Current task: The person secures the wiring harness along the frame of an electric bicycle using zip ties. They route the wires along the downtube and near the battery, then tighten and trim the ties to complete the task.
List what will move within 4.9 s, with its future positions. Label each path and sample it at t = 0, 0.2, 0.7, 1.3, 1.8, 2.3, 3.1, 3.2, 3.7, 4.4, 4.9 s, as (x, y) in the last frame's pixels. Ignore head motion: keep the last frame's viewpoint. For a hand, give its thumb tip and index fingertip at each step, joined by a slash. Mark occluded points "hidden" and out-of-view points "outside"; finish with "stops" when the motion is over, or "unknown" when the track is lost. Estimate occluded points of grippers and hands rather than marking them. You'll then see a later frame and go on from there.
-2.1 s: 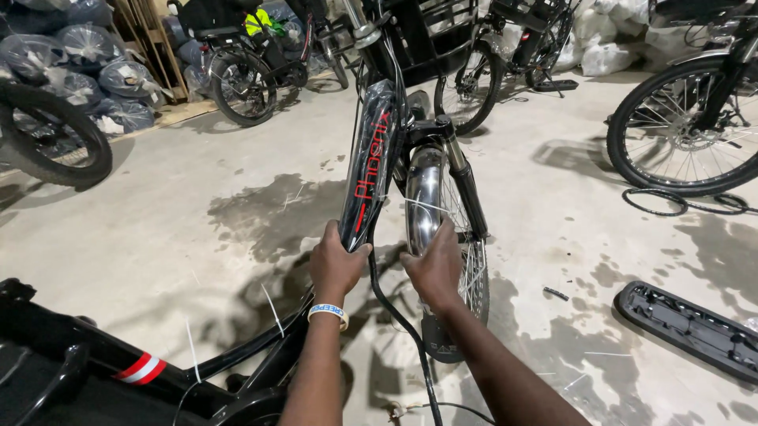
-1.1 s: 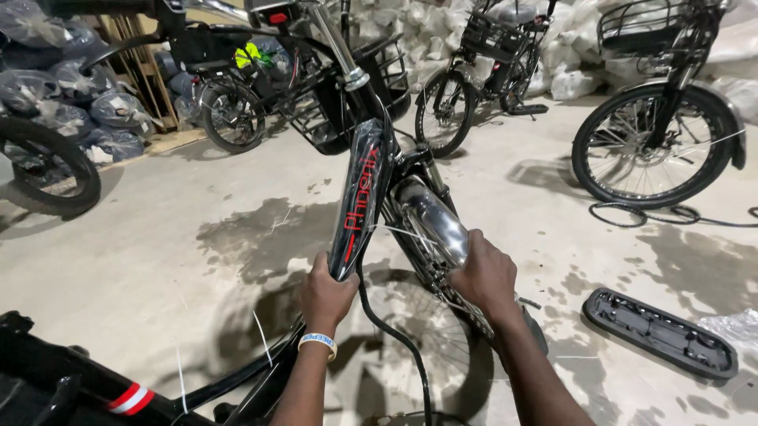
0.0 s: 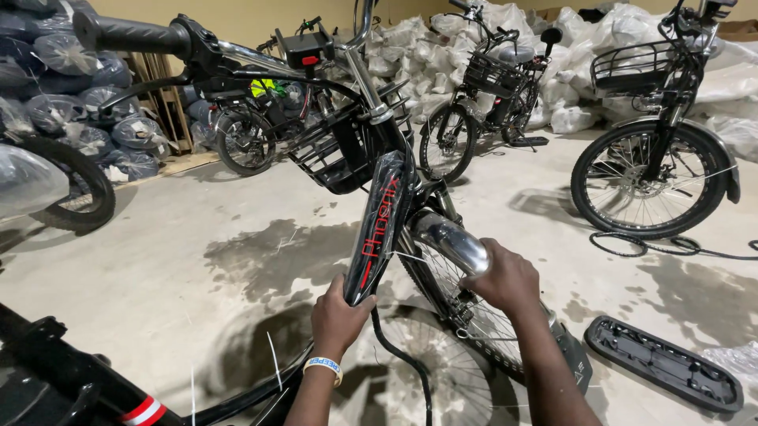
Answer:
bicycle front wheel with chrome fender: (468, 266) (467, 269) (483, 289) stops
black wiring harness cable: (397, 353) (397, 353) (397, 353) (380, 333) (374, 346) (367, 352) (340, 377) (339, 379) (332, 411) outside outside
left hand: (374, 298)/(356, 295) (373, 298)/(352, 284) (379, 296)/(356, 295) (383, 296)/(355, 298) (371, 320)/(349, 308) (364, 342)/(346, 319) (364, 339)/(353, 325) (363, 342)/(355, 325) (337, 385)/(326, 361) (330, 395)/(325, 375) (334, 398)/(327, 375)
right hand: (458, 282)/(481, 239) (465, 282)/(475, 243) (387, 302)/(388, 281) (386, 258)/(392, 257) (380, 284)/(376, 275) (357, 321)/(356, 310) (333, 395)/(330, 387) (332, 396)/(326, 388) (331, 408)/(337, 415) outside outside

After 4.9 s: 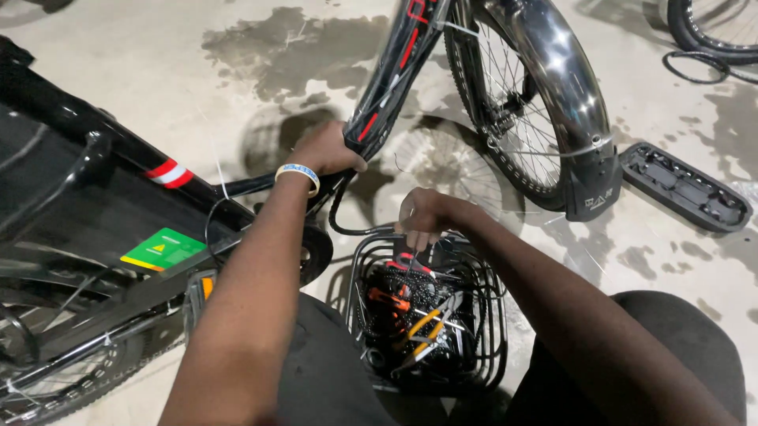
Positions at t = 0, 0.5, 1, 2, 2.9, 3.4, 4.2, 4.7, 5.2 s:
bicycle front wheel with chrome fender: (545, 89) (545, 89) (545, 89) (527, 70) (511, 85) stops
black wiring harness cable: (335, 213) (366, 178) (366, 178) (366, 178) (366, 178) (366, 178) (366, 178) (366, 178) (340, 219)
white zip tie: hidden hidden hidden (535, 77) (411, 83) (412, 72) (388, 158) (364, 181) (359, 178)
left hand: (364, 170)/(355, 152) (365, 168)/(353, 148) (378, 153)/(357, 145) (406, 115)/(393, 116) (413, 133)/(382, 102) (390, 129)/(392, 115) (365, 155)/(361, 131) (331, 151)/(320, 134) (331, 160)/(325, 135)
right hand: (404, 230)/(403, 229) (382, 268)/(389, 271) (356, 299)/(365, 289) (582, 46)/(583, 59) (436, 65)/(433, 72) (427, 50)/(425, 51) (408, 135)/(402, 141) (374, 164)/(369, 163) (351, 173)/(349, 181)

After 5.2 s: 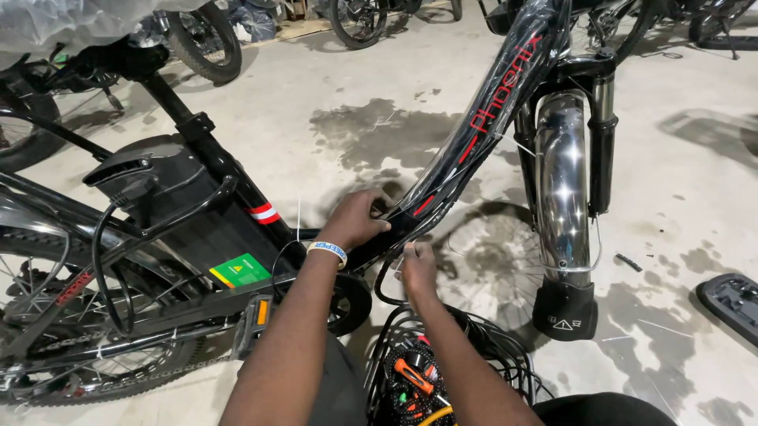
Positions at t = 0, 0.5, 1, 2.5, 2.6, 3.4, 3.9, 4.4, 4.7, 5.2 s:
black wiring harness cable: (383, 275) (382, 264) (372, 266) (348, 253) (345, 254) (346, 250) (344, 243) (338, 246) (334, 246) (345, 248)
white zip tie: (412, 248) (376, 282) (384, 289) hidden hidden (392, 267) (380, 289) (378, 292) (386, 262) (377, 267)
left hand: (390, 228)/(390, 207) (426, 226)/(406, 229) (423, 233)/(414, 244) (412, 238)/(402, 240) stops
right hand: (406, 243)/(404, 249) (385, 264)/(383, 267) (396, 271)/(397, 275) (388, 372)/(391, 359) (397, 369)/(399, 358) (396, 276)/(394, 266) (387, 270)/(390, 264) (386, 269)/(391, 265) (385, 265)/(394, 266) (386, 274)/(387, 274)

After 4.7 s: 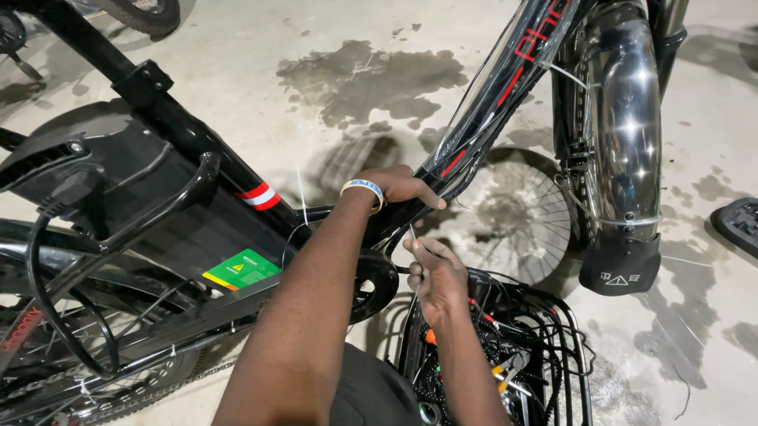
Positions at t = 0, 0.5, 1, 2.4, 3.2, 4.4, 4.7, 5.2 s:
black wiring harness cable: (391, 246) (396, 246) (402, 229) (397, 237) stops
white zip tie: (412, 237) (398, 243) (395, 237) (396, 248) (401, 236) (403, 239) (406, 233) (404, 242)
left hand: (441, 210)/(422, 212) (444, 211)/(425, 210) (450, 215)/(427, 216) (444, 208)/(426, 217) (443, 214)/(428, 217) (456, 209)/(425, 222) (452, 222)/(422, 217) (440, 208)/(425, 217)
right hand: (413, 241)/(421, 241) (411, 250)/(411, 250) (387, 237)/(392, 236) (405, 257)/(412, 260) (418, 230)/(424, 227) (424, 231)/(420, 227) (424, 234)/(426, 233) (426, 240)/(431, 238)

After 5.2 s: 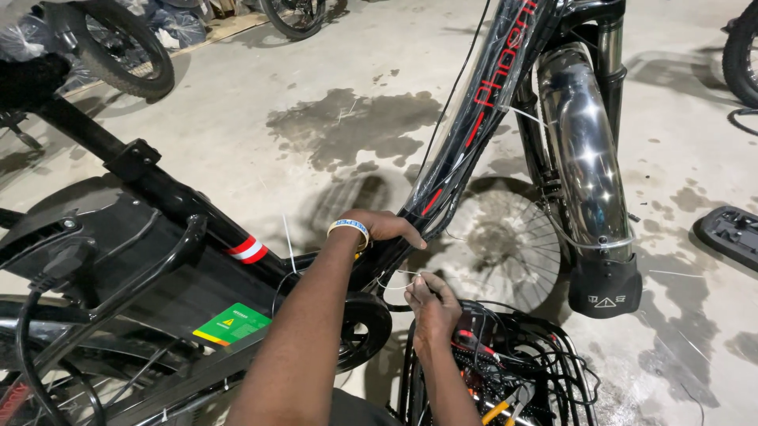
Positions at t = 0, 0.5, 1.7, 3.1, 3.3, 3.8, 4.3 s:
black wiring harness cable: (384, 279) (383, 280) (383, 280) (384, 283) (385, 282) (387, 285) (434, 240)
white zip tie: (394, 282) (394, 282) (397, 274) (390, 277) (391, 279) (399, 288) (402, 313)
left hand: (424, 248)/(411, 258) (424, 248)/(412, 257) (425, 248)/(413, 257) (438, 264)/(414, 266) (431, 251)/(415, 265) (423, 250)/(409, 245) (414, 279)/(419, 264)
right hand: (416, 279)/(421, 275) (413, 276)/(417, 273) (415, 279)/(419, 272) (400, 272)/(404, 271) (404, 276)/(404, 275) (415, 292)/(418, 294) (412, 300)/(416, 308)

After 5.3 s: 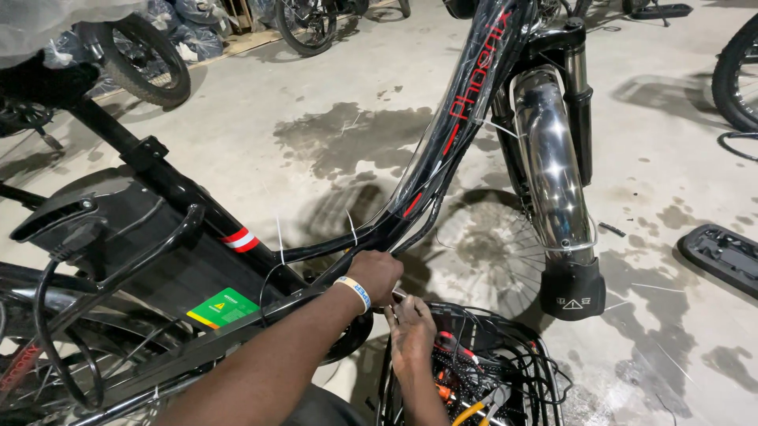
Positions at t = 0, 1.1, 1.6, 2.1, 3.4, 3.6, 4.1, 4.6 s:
black wiring harness cable: (412, 240) (401, 253) (368, 287) (370, 271) (376, 262) (375, 263) (370, 264) (364, 277)
white zip tie: (393, 298) (391, 288) (385, 284) (385, 284) (367, 279) (366, 277) (367, 275) (378, 281)
left hand: (391, 300)/(390, 280) (380, 284)/(378, 283) (392, 250)/(389, 254) (432, 216)/(420, 211) (422, 218)/(420, 222) (423, 217)/(421, 222) (424, 215)/(420, 222) (404, 246)/(386, 232)
right hand: (406, 297)/(407, 294) (410, 228)/(414, 223) (406, 245)/(407, 234) (422, 221)/(425, 209) (376, 284)/(375, 282) (375, 275)/(378, 271) (383, 276)/(382, 281) (391, 284)/(385, 291)

